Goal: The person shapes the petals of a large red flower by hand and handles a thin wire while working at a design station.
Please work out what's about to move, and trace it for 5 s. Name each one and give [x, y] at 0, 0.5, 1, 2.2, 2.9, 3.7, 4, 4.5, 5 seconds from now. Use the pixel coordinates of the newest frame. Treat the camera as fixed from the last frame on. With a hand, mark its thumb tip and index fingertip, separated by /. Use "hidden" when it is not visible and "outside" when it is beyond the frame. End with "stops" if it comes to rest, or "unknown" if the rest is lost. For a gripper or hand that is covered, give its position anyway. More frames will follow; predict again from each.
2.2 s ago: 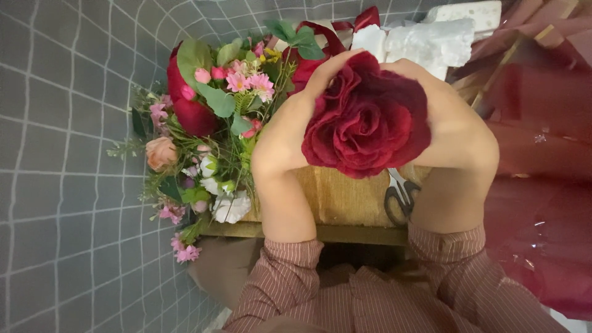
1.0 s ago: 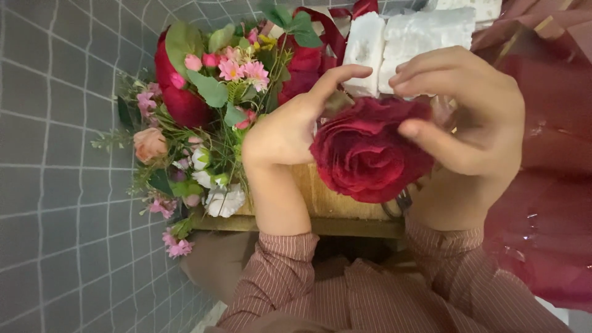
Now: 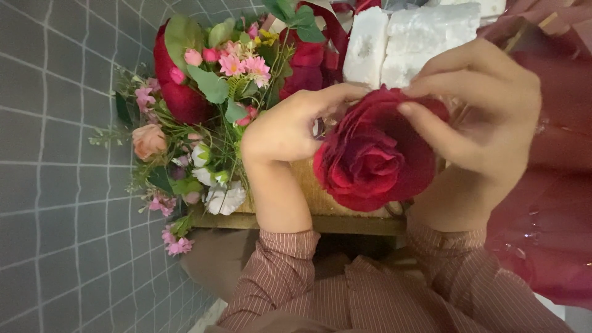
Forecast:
large red artificial rose on a wire stem: [376, 151] [373, 147] [372, 149] [380, 119] [379, 111] [383, 111] [383, 111] [385, 109] [365, 83]
left hand: [354, 145]/[374, 95] [356, 144]/[370, 92] [358, 145]/[375, 94] [363, 131]/[381, 74] [379, 121]/[382, 70] [373, 119]/[378, 70] [375, 119]/[380, 72] [377, 117]/[382, 71] [356, 100]/[348, 48]
right hand: [397, 99]/[409, 91] [428, 122]/[426, 126] [384, 124]/[392, 114] [409, 84]/[413, 67] [397, 98]/[408, 101] [415, 89]/[422, 84] [413, 88]/[418, 80] [439, 76]/[442, 68] [469, 81]/[472, 55]

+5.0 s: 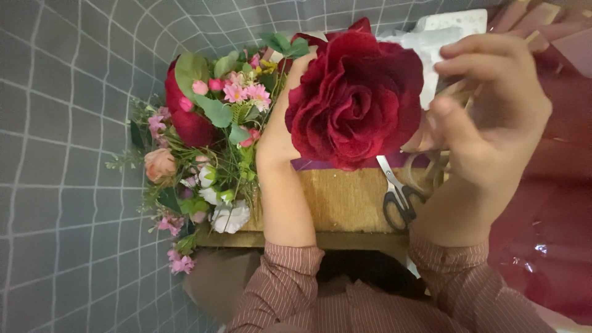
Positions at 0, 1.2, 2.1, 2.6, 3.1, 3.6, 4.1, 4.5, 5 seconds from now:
large red artificial rose on a wire stem: [355, 100] [346, 92] [352, 103] [365, 137] [368, 153] [369, 158] [369, 149] stops
left hand: [347, 115]/[338, 70] [305, 141]/[300, 114] [366, 126]/[365, 80] [367, 137]/[372, 86] [364, 149]/[374, 109] [361, 147]/[376, 115] [359, 143]/[368, 111] [357, 139]/[367, 111] [359, 143]/[369, 118]
right hand: [439, 93]/[441, 71] [362, 136]/[371, 142] [362, 138]/[374, 138] [384, 106]/[380, 115] [392, 107]/[391, 115] [404, 97]/[404, 109] [413, 104]/[416, 103] [402, 115]/[405, 122] [410, 106]/[412, 114]

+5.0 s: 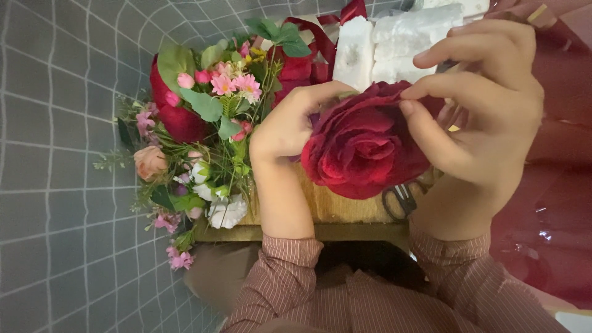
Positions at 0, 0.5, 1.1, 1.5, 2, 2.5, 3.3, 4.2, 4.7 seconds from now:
large red artificial rose on a wire stem: [365, 142] [363, 141] [360, 139] [357, 137] [358, 140] [367, 149] [361, 143] [357, 109] [363, 122]
left hand: [354, 131]/[365, 104] [354, 133]/[362, 103] [355, 134]/[361, 100] [352, 131]/[358, 100] [351, 134]/[359, 100] [358, 127]/[371, 104] [345, 123]/[350, 109] [339, 103]/[336, 74] [349, 113]/[344, 99]
right hand: [407, 90]/[409, 99] [408, 88]/[412, 97] [402, 110]/[401, 116] [381, 115]/[391, 117] [386, 103]/[395, 111] [401, 96]/[406, 104] [397, 92]/[401, 98] [435, 74]/[425, 72] [443, 84]/[424, 46]

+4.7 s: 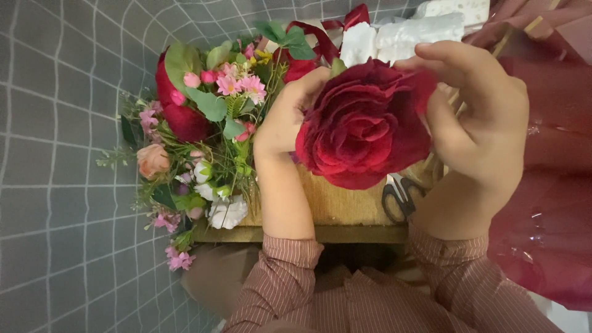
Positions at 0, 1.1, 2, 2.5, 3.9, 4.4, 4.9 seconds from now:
large red artificial rose on a wire stem: [364, 125] [363, 93] [372, 67] [366, 76] [381, 91] [381, 104] [371, 104]
left hand: [351, 115]/[347, 102] [382, 114]/[362, 19] [377, 133]/[333, 3] [369, 138]/[324, 17] [376, 108]/[351, 51] [382, 121]/[362, 64] [373, 108]/[352, 67]
right hand: [442, 89]/[426, 52] [418, 86]/[398, 61] [365, 130]/[429, 2] [382, 112]/[414, 29] [356, 123]/[363, 103] [354, 167]/[380, 27] [346, 174]/[370, 39]

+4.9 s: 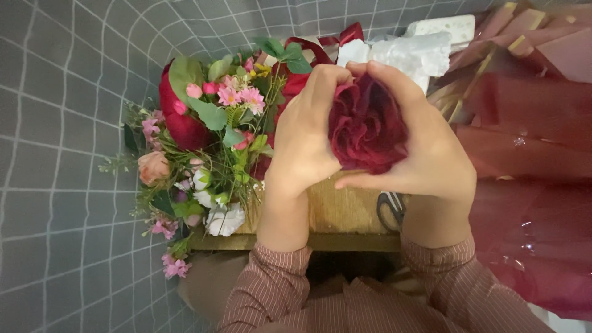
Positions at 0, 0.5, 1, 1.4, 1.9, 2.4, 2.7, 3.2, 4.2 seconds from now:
large red artificial rose on a wire stem: [368, 124] [385, 120] [413, 103] [399, 113] [390, 111] [392, 123] [396, 139] [389, 121] [389, 109]
left hand: [370, 127]/[351, 89] [394, 141]/[377, 66] [377, 160]/[333, 50] [372, 130]/[367, 100] [391, 135]/[372, 59] [404, 179]/[398, 62] [397, 129]/[392, 104] [379, 107]/[375, 89] [403, 107]/[415, 70]
right hand: [345, 190]/[367, 65] [335, 167]/[384, 68] [410, 105]/[430, 84] [396, 119]/[414, 91] [383, 123]/[400, 94] [360, 204]/[418, 43] [377, 229]/[431, 55] [340, 178]/[417, 40] [337, 131]/[391, 49]

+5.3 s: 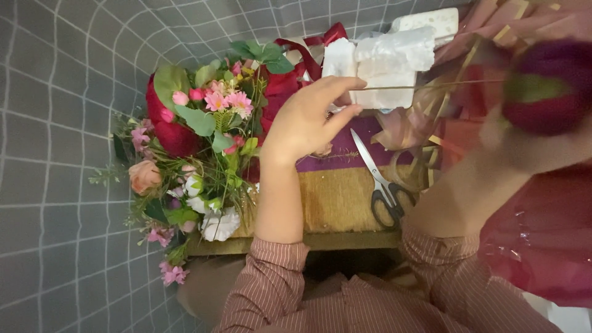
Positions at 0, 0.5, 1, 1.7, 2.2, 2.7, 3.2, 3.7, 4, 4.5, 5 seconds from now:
large red artificial rose on a wire stem: [546, 89] [584, 88] [559, 77] [547, 85] [541, 83] [514, 85] [478, 90] [391, 129] [383, 129] [333, 121] [345, 131]
left hand: [359, 107]/[365, 82] [336, 99]/[340, 97] [396, 104]/[401, 98] [391, 104]/[424, 92] [383, 109]/[423, 97] [374, 116]/[408, 100] [370, 125]/[379, 109] [392, 166]/[368, 81] [388, 166]/[359, 77] [349, 149]/[304, 59] [347, 193]/[326, 76]
right hand: [531, 84]/[588, 73] [589, 50]/outside outside/[581, 35] outside/[575, 27] outside/[561, 28] [532, 72]/[546, 41] [534, 60]/[511, 46] [365, 149]/[387, 93] [363, 200]/[410, 65] [376, 145]/[407, 69] [366, 132]/[377, 87]

